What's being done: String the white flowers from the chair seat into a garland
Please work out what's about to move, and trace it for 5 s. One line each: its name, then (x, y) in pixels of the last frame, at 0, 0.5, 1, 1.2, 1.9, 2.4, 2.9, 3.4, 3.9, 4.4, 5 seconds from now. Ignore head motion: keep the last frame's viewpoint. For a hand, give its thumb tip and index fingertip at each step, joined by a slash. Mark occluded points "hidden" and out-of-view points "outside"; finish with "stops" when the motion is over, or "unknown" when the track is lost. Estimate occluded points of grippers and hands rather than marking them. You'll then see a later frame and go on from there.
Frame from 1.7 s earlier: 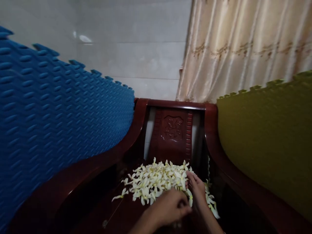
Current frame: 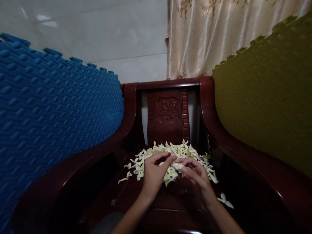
small bunch of white flowers: (175, 167) (176, 180) (180, 178) (179, 178) (178, 181) (179, 177) (197, 163) (180, 183) (176, 177) (194, 166) (180, 179)
left hand: (176, 157)/(173, 156) (178, 164)/(179, 168) (179, 162)/(184, 170) (180, 162)/(187, 168) (183, 165)/(185, 173) (178, 163)/(181, 165) (182, 167)/(182, 178) (183, 170)/(180, 170) (179, 162)/(179, 166) (179, 162)/(179, 171) (182, 167)/(181, 170)
right hand: (184, 167)/(184, 166) (178, 174)/(178, 161) (178, 173)/(180, 164) (179, 173)/(180, 161) (178, 180)/(179, 166) (179, 171)/(180, 163) (198, 158)/(197, 151) (181, 177)/(178, 162) (178, 175)/(178, 164) (196, 162)/(196, 150) (182, 176)/(180, 158)

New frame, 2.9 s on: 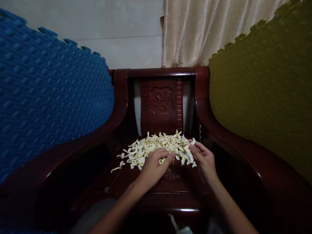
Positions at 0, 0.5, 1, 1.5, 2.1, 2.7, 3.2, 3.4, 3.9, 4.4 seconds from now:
small bunch of white flowers: (189, 151) (172, 169) (169, 164) (186, 153) (172, 166) (172, 169) (172, 166) (172, 167) (187, 153) (174, 170)
left hand: (175, 154)/(174, 165) (175, 158)/(173, 157) (172, 150)/(172, 154) (172, 150)/(172, 159) (175, 155)/(174, 157) (177, 155)/(172, 160) (174, 151)/(171, 159) (172, 150)/(171, 158) (173, 153)/(172, 165) (175, 158)/(172, 161)
right hand: (190, 147)/(189, 140) (173, 164)/(171, 151) (171, 162)/(171, 152) (188, 149)/(189, 139) (174, 162)/(173, 147) (173, 165)/(172, 149) (173, 162)/(171, 149) (172, 161)/(171, 152) (188, 150)/(186, 141) (174, 164)/(172, 148)

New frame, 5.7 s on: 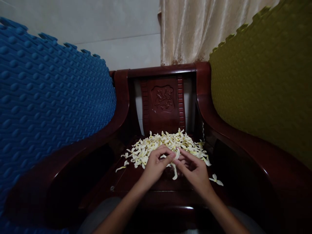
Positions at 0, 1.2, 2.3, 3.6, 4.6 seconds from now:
small bunch of white flowers: (175, 164) (185, 157) (194, 154) (177, 166) hidden
left hand: (177, 154)/(176, 160) (177, 153)/(179, 155) (180, 160)/(177, 169) (177, 153)/(177, 158) unknown
right hand: (175, 161)/(175, 148) (186, 152)/(183, 144) (193, 148)/(195, 143) (177, 162)/(175, 153) unknown

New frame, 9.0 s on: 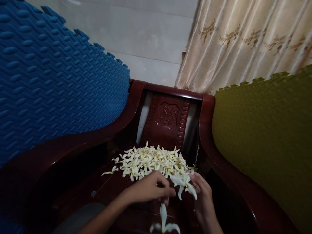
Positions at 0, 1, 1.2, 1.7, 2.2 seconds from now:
small bunch of white flowers: (184, 183) (175, 189) (176, 194) (171, 191) (175, 195)
right hand: (191, 175)/(189, 173) (177, 181)/(175, 181) (178, 180)/(175, 181) (178, 181)/(176, 179) (176, 182)/(175, 183)

